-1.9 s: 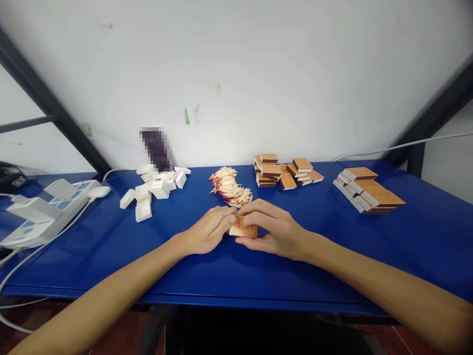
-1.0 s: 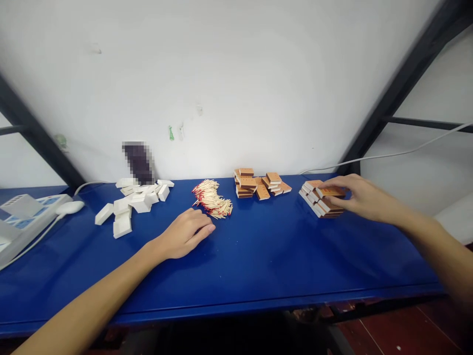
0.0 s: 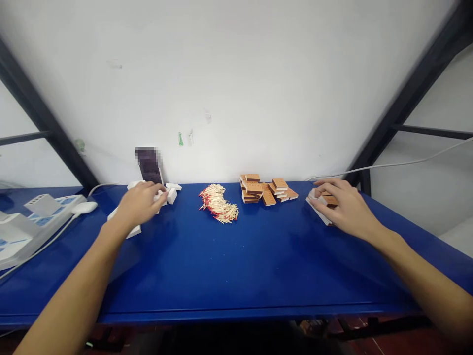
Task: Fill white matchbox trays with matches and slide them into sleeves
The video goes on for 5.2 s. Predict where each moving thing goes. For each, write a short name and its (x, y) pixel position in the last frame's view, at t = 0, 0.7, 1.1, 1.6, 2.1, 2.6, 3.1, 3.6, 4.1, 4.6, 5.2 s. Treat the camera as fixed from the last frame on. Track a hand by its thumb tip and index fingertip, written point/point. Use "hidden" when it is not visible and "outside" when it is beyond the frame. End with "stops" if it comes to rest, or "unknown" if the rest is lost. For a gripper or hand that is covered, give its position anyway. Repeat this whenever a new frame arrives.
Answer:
orange matchbox sleeve: (280, 184) (279, 183) (263, 206) (265, 210) (267, 214) stops
white matchbox tray: hidden hidden hidden (149, 200) (193, 215) (229, 252) stops
left hand: (169, 194)/(166, 195) (163, 204)/(162, 201) (166, 198)/(167, 198) (157, 196)/(163, 193) (189, 212)/(201, 215) (213, 239)/(220, 241) (207, 225)/(213, 224) (209, 226)/(210, 228) (209, 223)/(209, 227) (215, 233)/(226, 229) (210, 228)/(221, 228)
right hand: (313, 199)/(318, 200) (278, 186)/(275, 181) (269, 212)/(258, 204) (253, 219)/(250, 216) (231, 231)/(224, 226) (233, 231)/(223, 226) (233, 230)/(223, 223) (233, 230)/(223, 225) (234, 229)/(223, 225) (232, 227)/(226, 225) (231, 228)/(228, 230)

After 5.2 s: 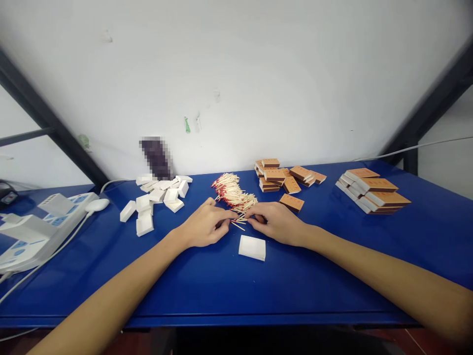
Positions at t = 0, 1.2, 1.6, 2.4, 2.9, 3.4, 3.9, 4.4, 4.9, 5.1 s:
left hand: (228, 221)/(240, 220) (234, 229)/(233, 230) (230, 219)/(228, 222) (229, 225)/(240, 225) (232, 216)/(223, 219) (229, 227)/(220, 228) (233, 231)/(233, 229) (238, 230)/(236, 231) (228, 218)/(228, 221) (229, 218)/(228, 221)

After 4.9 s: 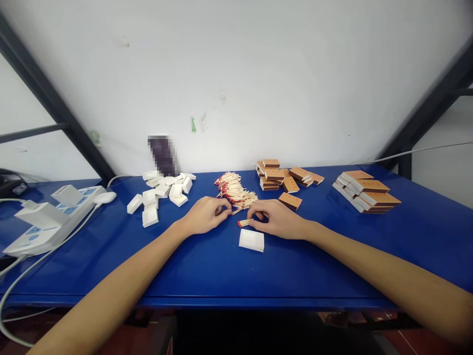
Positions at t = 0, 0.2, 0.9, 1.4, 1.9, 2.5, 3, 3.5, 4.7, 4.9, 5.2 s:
left hand: (229, 212)/(230, 215) (230, 212)/(230, 216) (230, 213)/(230, 216) (230, 214)/(230, 217) (230, 214)/(230, 217) (233, 214)/(234, 216) (235, 217)/(236, 218) (236, 217)/(237, 217) (242, 221)/(239, 224) (241, 218)/(235, 220) (237, 216)/(246, 212)
right hand: (247, 222)/(251, 223) (248, 222)/(252, 224) (247, 229)/(249, 221) (251, 220)/(249, 217) (249, 222)/(248, 222) (251, 220)/(252, 223) (260, 207)/(254, 206) (258, 206)/(256, 208) (252, 213)/(253, 217) (254, 207)/(256, 213) (259, 208)/(263, 211)

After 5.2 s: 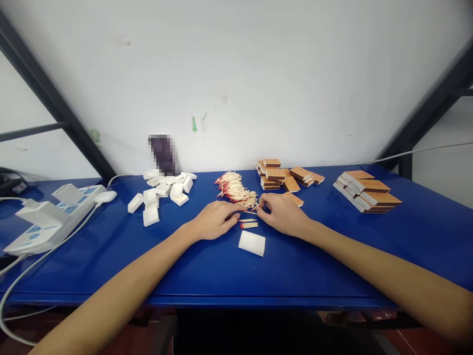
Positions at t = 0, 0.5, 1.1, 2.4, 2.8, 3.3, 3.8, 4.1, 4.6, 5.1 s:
left hand: (238, 215)/(247, 212) (238, 216)/(245, 215) (238, 217)/(244, 219) (234, 218)/(243, 220) (234, 219)/(242, 221) (236, 220)/(243, 222) (239, 223)/(246, 226) (238, 218)/(244, 218) (240, 226)/(250, 225) (247, 244)/(243, 231)
right hand: (260, 207)/(264, 211) (260, 205)/(263, 210) (259, 204)/(252, 207) (267, 205)/(264, 208) (266, 206)/(264, 208) (265, 209)/(265, 212) (252, 216)/(254, 221) (251, 209)/(254, 215) (256, 220)/(253, 219) (252, 234)/(249, 227)

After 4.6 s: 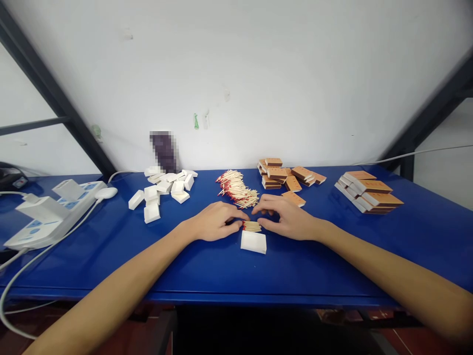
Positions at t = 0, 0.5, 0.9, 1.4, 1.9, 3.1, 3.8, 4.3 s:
small bunch of red-tipped matches: (251, 226) (251, 227) (252, 228) (253, 225) (250, 221) (254, 246) stops
left hand: (240, 224)/(250, 223) (248, 242)/(244, 229) (248, 254)/(245, 238) (251, 261)/(242, 235) (247, 226)/(247, 220) (248, 251)/(251, 247) (250, 259)/(250, 246) (238, 211)/(239, 211)
right hand: (257, 218)/(253, 217) (253, 232)/(250, 225) (253, 232)/(251, 226) (257, 227)/(256, 226) (250, 222)/(251, 223) (255, 251)/(255, 253) (266, 208)/(258, 209) (264, 207)/(258, 207)

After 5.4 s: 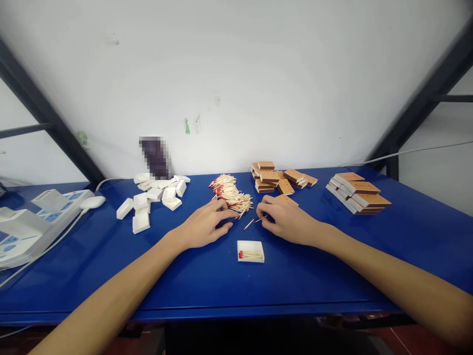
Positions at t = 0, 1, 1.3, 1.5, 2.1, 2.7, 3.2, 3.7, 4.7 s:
left hand: (232, 224)/(241, 218) (233, 221)/(239, 214) (228, 216)/(230, 211) (228, 217)/(231, 210) (232, 225)/(238, 224) (228, 232)/(246, 227) (228, 233)/(240, 231) (226, 220)/(228, 222) (239, 226)/(228, 229)
right hand: (264, 218)/(263, 222) (251, 223)/(247, 224) (250, 223)/(248, 225) (249, 223)/(247, 223) (250, 224)/(250, 226) (250, 224)/(252, 226) (248, 226)/(246, 227) (249, 225)/(247, 227) (252, 227)/(249, 230)

